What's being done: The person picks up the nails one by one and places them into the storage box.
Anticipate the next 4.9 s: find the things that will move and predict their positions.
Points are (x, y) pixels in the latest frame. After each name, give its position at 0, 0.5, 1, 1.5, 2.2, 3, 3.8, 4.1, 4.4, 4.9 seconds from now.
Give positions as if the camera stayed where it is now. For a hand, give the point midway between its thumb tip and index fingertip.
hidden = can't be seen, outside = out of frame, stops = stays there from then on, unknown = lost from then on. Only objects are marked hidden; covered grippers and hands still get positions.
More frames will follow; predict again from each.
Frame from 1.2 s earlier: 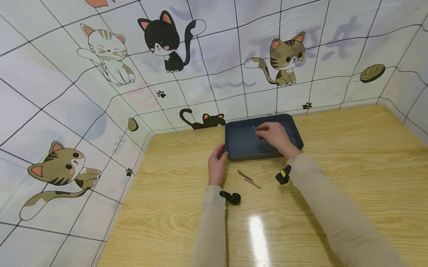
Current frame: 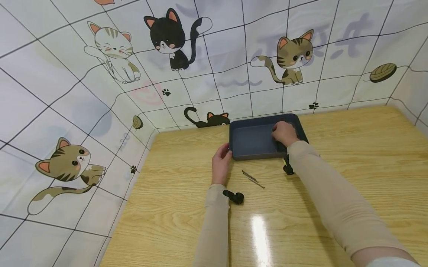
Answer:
right hand: (277, 132) (276, 134) (275, 129) (273, 129) (260, 148) (249, 170) (250, 176) (253, 178) (254, 178) (257, 179)

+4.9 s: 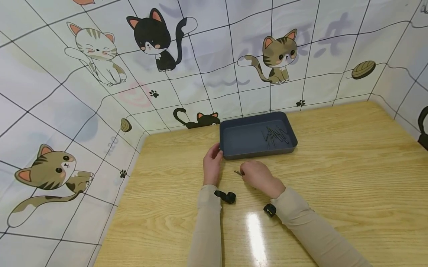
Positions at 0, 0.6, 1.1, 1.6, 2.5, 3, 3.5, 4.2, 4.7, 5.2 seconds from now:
thin metal nail: (239, 174) (245, 164) (250, 152) hidden hidden hidden hidden hidden hidden hidden
right hand: (247, 177) (247, 165) (251, 153) (256, 138) (266, 135) (267, 136) (267, 134) (259, 131) (255, 137) (249, 152)

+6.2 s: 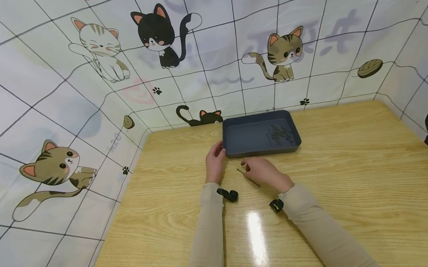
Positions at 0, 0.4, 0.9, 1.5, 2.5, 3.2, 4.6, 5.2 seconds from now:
thin metal nail: (242, 173) (242, 173) (240, 174) (242, 174) (247, 158) (256, 133) hidden hidden
right hand: (245, 170) (245, 173) (247, 175) (250, 176) (248, 158) (258, 131) (267, 129) (269, 128)

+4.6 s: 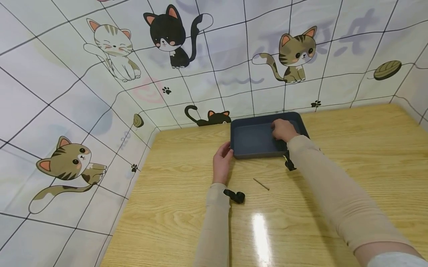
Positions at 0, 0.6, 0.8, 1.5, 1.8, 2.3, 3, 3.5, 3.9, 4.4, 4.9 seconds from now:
right hand: (276, 131) (278, 129) (278, 127) (271, 129) (269, 137) (262, 154) (256, 174) (256, 184) stops

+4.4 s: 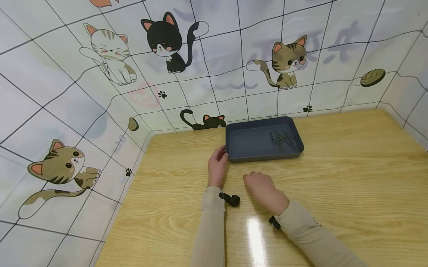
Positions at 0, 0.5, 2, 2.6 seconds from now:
right hand: (253, 186) (251, 188) (260, 136) (262, 140)

